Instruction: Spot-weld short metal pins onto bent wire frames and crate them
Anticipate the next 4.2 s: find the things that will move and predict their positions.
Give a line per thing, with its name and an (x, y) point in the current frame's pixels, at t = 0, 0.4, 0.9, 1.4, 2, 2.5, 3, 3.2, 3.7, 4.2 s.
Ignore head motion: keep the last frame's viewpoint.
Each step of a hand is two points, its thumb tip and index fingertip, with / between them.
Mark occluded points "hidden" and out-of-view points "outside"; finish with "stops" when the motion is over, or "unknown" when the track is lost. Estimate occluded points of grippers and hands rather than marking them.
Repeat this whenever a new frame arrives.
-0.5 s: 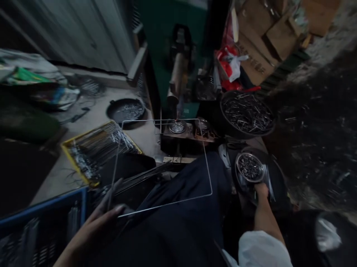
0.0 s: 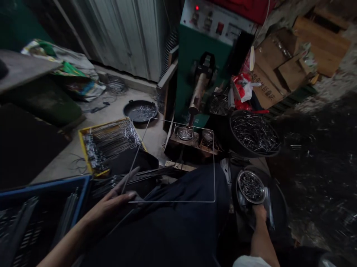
rectangular bent wire frame: hidden hidden (181, 153) (182, 149) (182, 149) (181, 148) (182, 134) (184, 117) (188, 107) (188, 103)
straight metal rod: hidden hidden (192, 164) (186, 159) (185, 154) (185, 154) (185, 139) (186, 120) (189, 109) (190, 107)

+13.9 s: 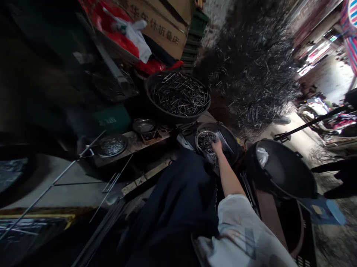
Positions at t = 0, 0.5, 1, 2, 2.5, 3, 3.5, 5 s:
rectangular bent wire frame: hidden hidden (64, 197) (95, 159) (89, 149) (80, 155) (75, 164) outside
right hand: (210, 141)/(210, 139) (202, 161)/(197, 152) (198, 174)/(195, 170) (75, 179)/(87, 179) (71, 171)/(85, 171) (68, 170)/(79, 169) (65, 170)/(79, 170) (109, 258)/(115, 256)

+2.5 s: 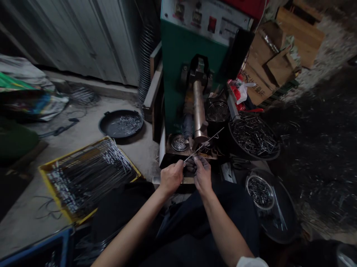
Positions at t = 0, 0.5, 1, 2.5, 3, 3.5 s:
rectangular bent wire frame: (200, 148) (195, 148) (191, 152) (109, 185) (59, 183) (76, 182)
left hand: (182, 165)/(181, 168) (180, 163)/(180, 166) (181, 162)/(180, 166) (99, 184)/(107, 179) (21, 206)/(38, 206) (82, 206)/(84, 205)
right hand: (194, 157)/(195, 159) (192, 155)/(192, 156) (192, 155)/(192, 157) (163, 230)/(165, 233) (162, 235)/(163, 236) (167, 228)/(167, 229)

